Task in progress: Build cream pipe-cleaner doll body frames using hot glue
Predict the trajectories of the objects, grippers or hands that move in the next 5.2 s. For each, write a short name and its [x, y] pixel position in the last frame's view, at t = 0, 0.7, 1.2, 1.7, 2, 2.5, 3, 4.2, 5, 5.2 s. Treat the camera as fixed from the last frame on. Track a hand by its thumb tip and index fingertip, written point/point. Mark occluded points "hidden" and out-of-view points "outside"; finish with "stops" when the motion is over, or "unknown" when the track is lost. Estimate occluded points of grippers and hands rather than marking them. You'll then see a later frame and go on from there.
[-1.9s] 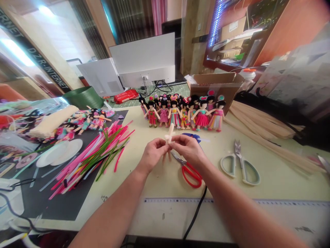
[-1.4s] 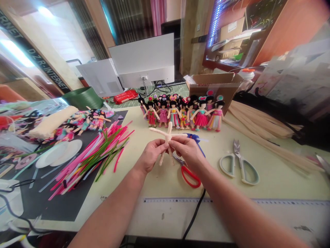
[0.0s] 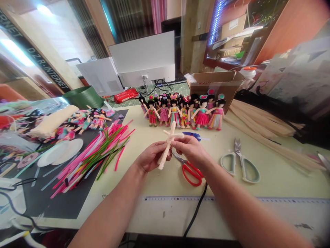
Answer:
left hand: [169, 143]/[171, 149] [172, 144]/[170, 146] [171, 143]/[174, 147] [174, 145]/[172, 146] [173, 145]/[169, 146] [171, 142]/[172, 145] [171, 143]/[173, 147] [171, 143]/[172, 146] [175, 147]/[171, 144] [173, 145]/[167, 146]

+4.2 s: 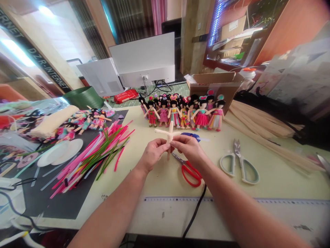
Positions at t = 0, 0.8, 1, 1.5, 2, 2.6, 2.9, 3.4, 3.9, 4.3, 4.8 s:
cream pipe-cleaner doll frame: [170, 136] [171, 136] [170, 137] [170, 136] [171, 137] [169, 137] [169, 137] [166, 139] stops
left hand: [171, 144]/[171, 146] [175, 147]/[170, 145] [173, 145]/[167, 147] [170, 144]/[170, 145] [170, 143]/[173, 147] [169, 141]/[169, 145] [169, 141]/[167, 143] [169, 142]/[165, 142] [169, 141]/[168, 141] [168, 141]/[168, 143] [167, 141]/[169, 140]

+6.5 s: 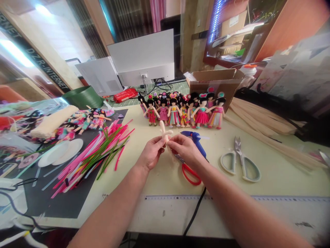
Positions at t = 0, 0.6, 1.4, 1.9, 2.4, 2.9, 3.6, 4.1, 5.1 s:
cream pipe-cleaner doll frame: [166, 136] [164, 140] [159, 143] [149, 138] [148, 136] [153, 137] stops
left hand: [168, 138]/[170, 138] [166, 138]/[170, 140] [168, 141]/[164, 142] [156, 133]/[154, 134] [154, 132]/[153, 133] [161, 135]/[159, 134] stops
right hand: [168, 142]/[169, 144] [170, 143]/[171, 146] [171, 143]/[171, 146] [197, 160]/[210, 166] [186, 139]/[188, 138] [185, 139]/[185, 145] [183, 140]/[184, 145] [183, 140]/[184, 145] [183, 139]/[186, 146]

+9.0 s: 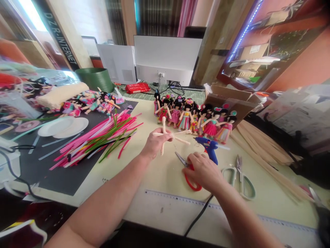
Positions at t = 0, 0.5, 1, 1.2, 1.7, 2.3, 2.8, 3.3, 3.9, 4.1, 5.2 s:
red-handled scissors: [189, 172] [188, 166] [179, 154] [179, 154] [180, 154] [181, 154] [183, 156] [183, 157] [183, 159] [183, 159] [189, 161]
right hand: [187, 168]/[189, 166] [183, 156]/[185, 157] [178, 151]/[179, 151] [178, 150]/[179, 152] [179, 150]/[181, 151] [180, 150]/[182, 151] [182, 150]/[184, 151] [181, 151]/[183, 150] [179, 153]/[182, 152] [179, 153]/[182, 153] [185, 145]/[187, 151]

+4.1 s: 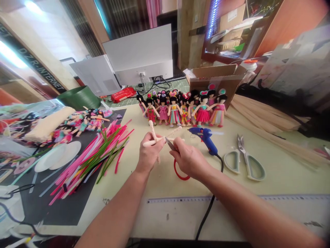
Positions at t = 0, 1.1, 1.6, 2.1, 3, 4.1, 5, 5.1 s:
red-handled scissors: [178, 157] [182, 159] [181, 158] [187, 158] [179, 158] stops
right hand: [173, 152]/[176, 151] [174, 143]/[179, 148] [174, 149]/[179, 151] [175, 140]/[181, 148] [172, 148]/[176, 153] stops

